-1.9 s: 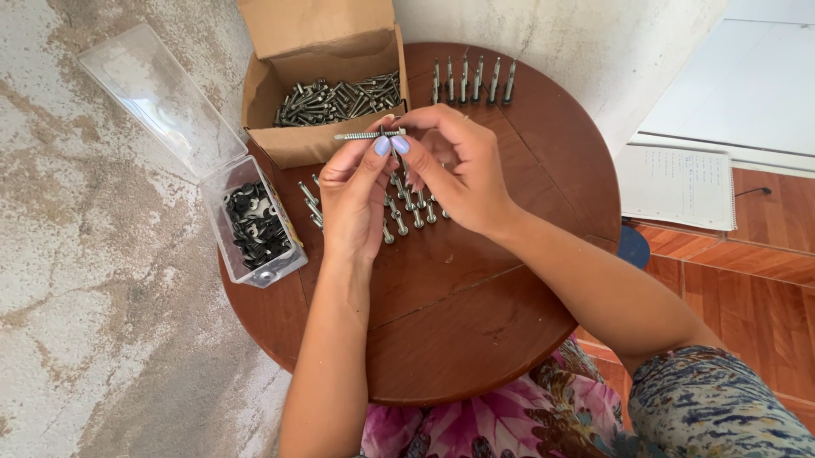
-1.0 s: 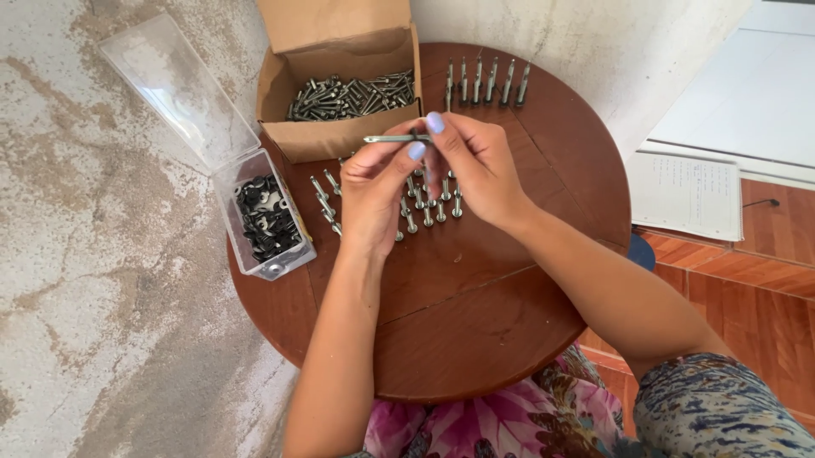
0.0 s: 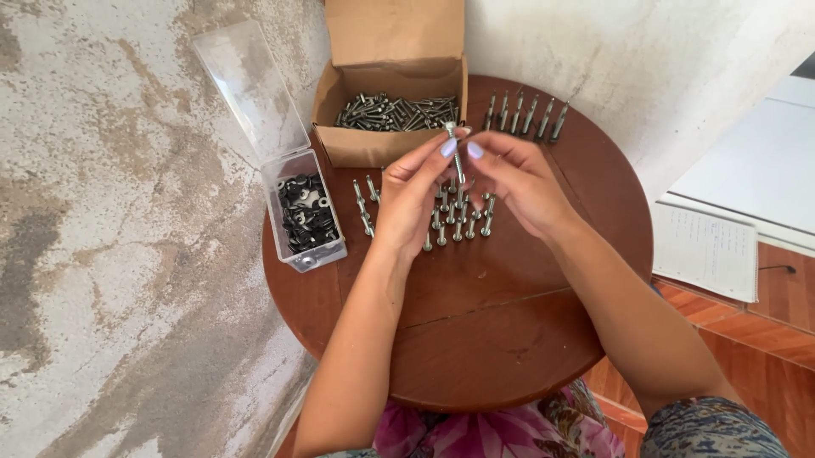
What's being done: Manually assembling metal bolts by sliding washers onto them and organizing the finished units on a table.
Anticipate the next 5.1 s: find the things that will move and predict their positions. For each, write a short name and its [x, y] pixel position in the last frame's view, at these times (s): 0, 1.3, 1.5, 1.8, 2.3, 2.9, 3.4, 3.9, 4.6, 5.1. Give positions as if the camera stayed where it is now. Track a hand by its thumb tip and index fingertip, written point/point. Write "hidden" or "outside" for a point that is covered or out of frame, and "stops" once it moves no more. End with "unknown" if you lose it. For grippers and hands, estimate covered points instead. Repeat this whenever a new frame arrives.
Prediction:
right hand: [473, 148]/[457, 154] [463, 171]/[444, 160] [470, 166]/[454, 156] [470, 168]/[456, 159] [465, 167]/[456, 158] [456, 173]/[459, 165] stops

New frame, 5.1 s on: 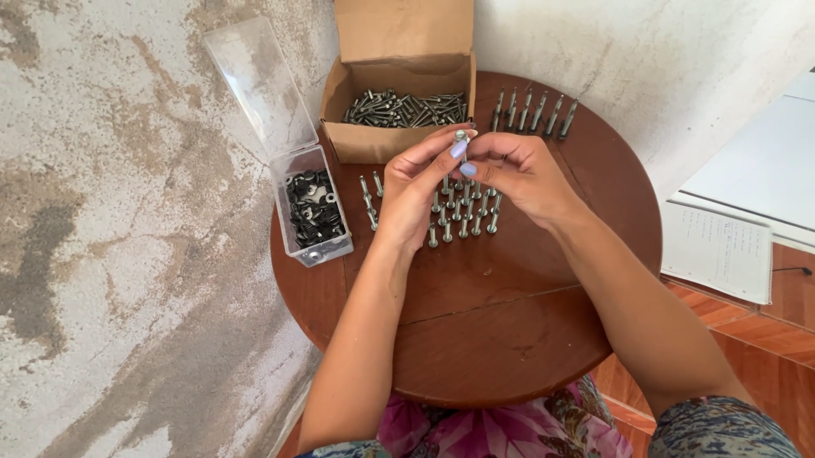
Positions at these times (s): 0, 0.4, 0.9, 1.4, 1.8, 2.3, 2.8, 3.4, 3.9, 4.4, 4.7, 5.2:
metal bolt with black washer: [462, 148] [471, 148] [474, 151] [470, 148] [489, 143] [486, 131] [445, 79] hidden hidden hidden hidden hidden
silver metal bolt: hidden hidden hidden hidden hidden [501, 218] [501, 218] [501, 218] [503, 208] [606, 196] [626, 233] [628, 283]
left hand: [461, 150]/[466, 132] [478, 156]/[477, 133] [485, 161]/[472, 139] [482, 159]/[468, 138] [490, 162]/[468, 129] [531, 325]/[535, 304] [502, 357]/[499, 345] [511, 358]/[506, 343] [350, 320]/[351, 303] [334, 238]/[332, 226] [329, 239]/[331, 235] [319, 237]/[315, 230]
right hand: [460, 169]/[460, 157] [457, 178]/[457, 153] [461, 171]/[469, 164] [462, 165]/[463, 160] [483, 154]/[475, 152] [485, 142]/[480, 137] [457, 79]/[446, 72] [541, 185]/[516, 159] [526, 195]/[511, 180] [635, 195]/[632, 182] [654, 230]/[646, 224] [655, 281]/[651, 281]

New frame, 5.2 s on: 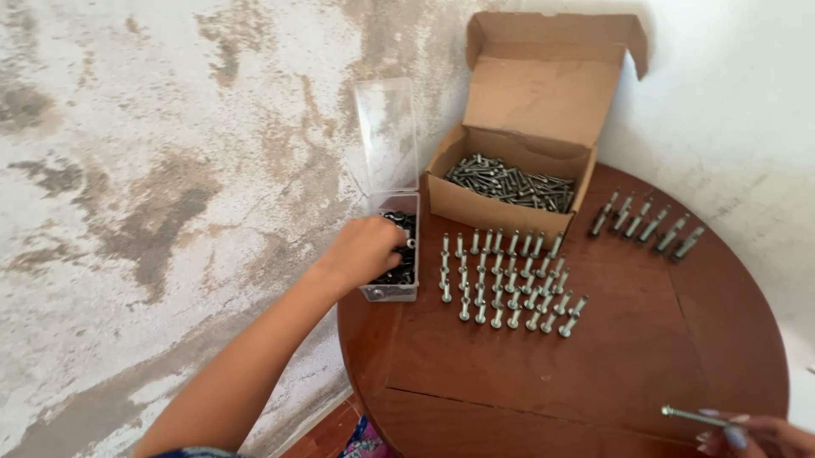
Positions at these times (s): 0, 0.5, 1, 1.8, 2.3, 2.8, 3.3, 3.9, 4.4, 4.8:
silver metal bolt: [695, 417] [669, 377] [605, 203] [566, 228] [559, 222] [560, 225] [559, 224] [557, 224] [558, 230] [554, 220]
black washer: hidden [536, 287] [548, 219] [549, 228] [534, 218] [541, 227] [543, 225] [539, 224] [545, 229] [538, 218]
left hand: [386, 259]/[385, 252] [525, 305]/[533, 277] [542, 234]/[543, 206] [544, 244]/[546, 220] [534, 234]/[531, 209] [539, 243]/[540, 218] [540, 240]/[539, 217] [542, 240]/[538, 215] [543, 246]/[542, 220] [539, 235]/[536, 210]
right hand: [730, 430]/[726, 428] [684, 364]/[661, 348] [627, 216]/[634, 195] [592, 224]/[584, 220] [587, 228]/[578, 219] [593, 220]/[571, 231] [589, 225]/[587, 217] [575, 232]/[582, 212] [593, 218]/[577, 248] [574, 233]/[583, 204]

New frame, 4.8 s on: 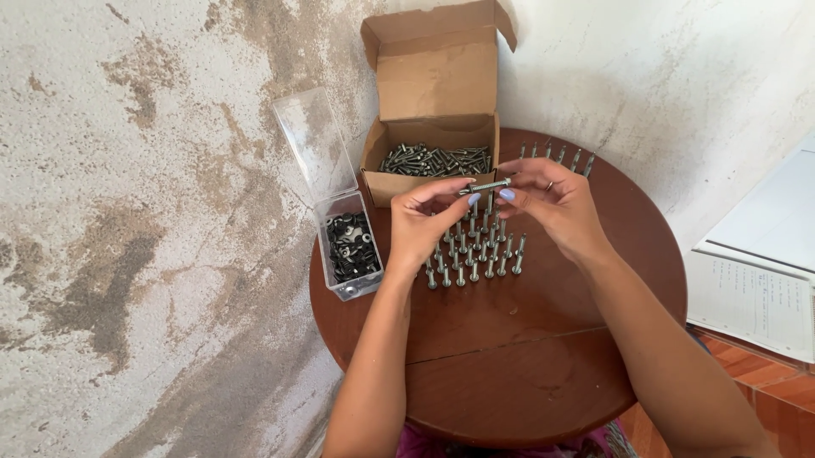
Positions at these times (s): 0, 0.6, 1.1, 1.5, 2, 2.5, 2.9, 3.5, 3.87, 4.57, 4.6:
right hand: [504, 191]/[503, 165] [514, 174]/[514, 212] [507, 192]/[505, 176] [513, 182]/[507, 202] [504, 195]/[502, 181] [504, 196]/[504, 179] [506, 192]/[505, 179] [511, 187]/[511, 176] [503, 198]/[501, 183] [501, 193]/[502, 172] [501, 195]/[502, 171]

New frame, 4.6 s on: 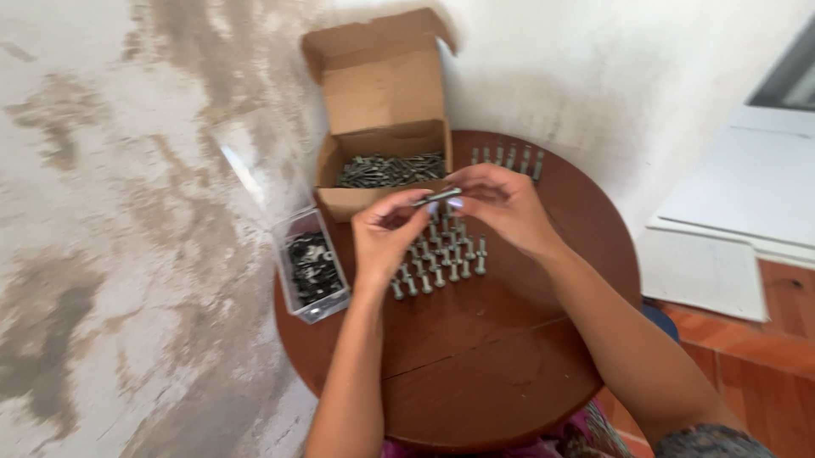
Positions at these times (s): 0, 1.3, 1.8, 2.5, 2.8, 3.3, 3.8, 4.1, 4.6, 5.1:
right hand: [455, 202]/[454, 178] [453, 194]/[449, 177] [454, 184]/[459, 210] [451, 195]/[449, 183] [454, 191]/[450, 189] [456, 173]/[454, 199] [450, 194]/[446, 188] [452, 189]/[447, 200] [453, 193]/[451, 180] [458, 194]/[453, 199]

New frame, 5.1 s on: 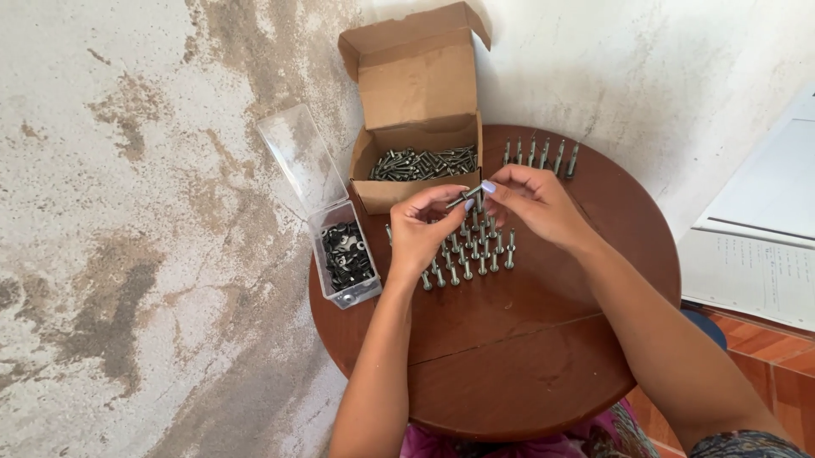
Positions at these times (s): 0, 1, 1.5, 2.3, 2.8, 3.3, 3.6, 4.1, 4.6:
right hand: [489, 190]/[484, 194] [489, 180]/[490, 210] [481, 199]/[479, 183] [486, 178]/[496, 219] [478, 196]/[478, 184] [484, 194]/[477, 187] [485, 189]/[477, 195] [484, 178]/[500, 217] [478, 200]/[477, 182]

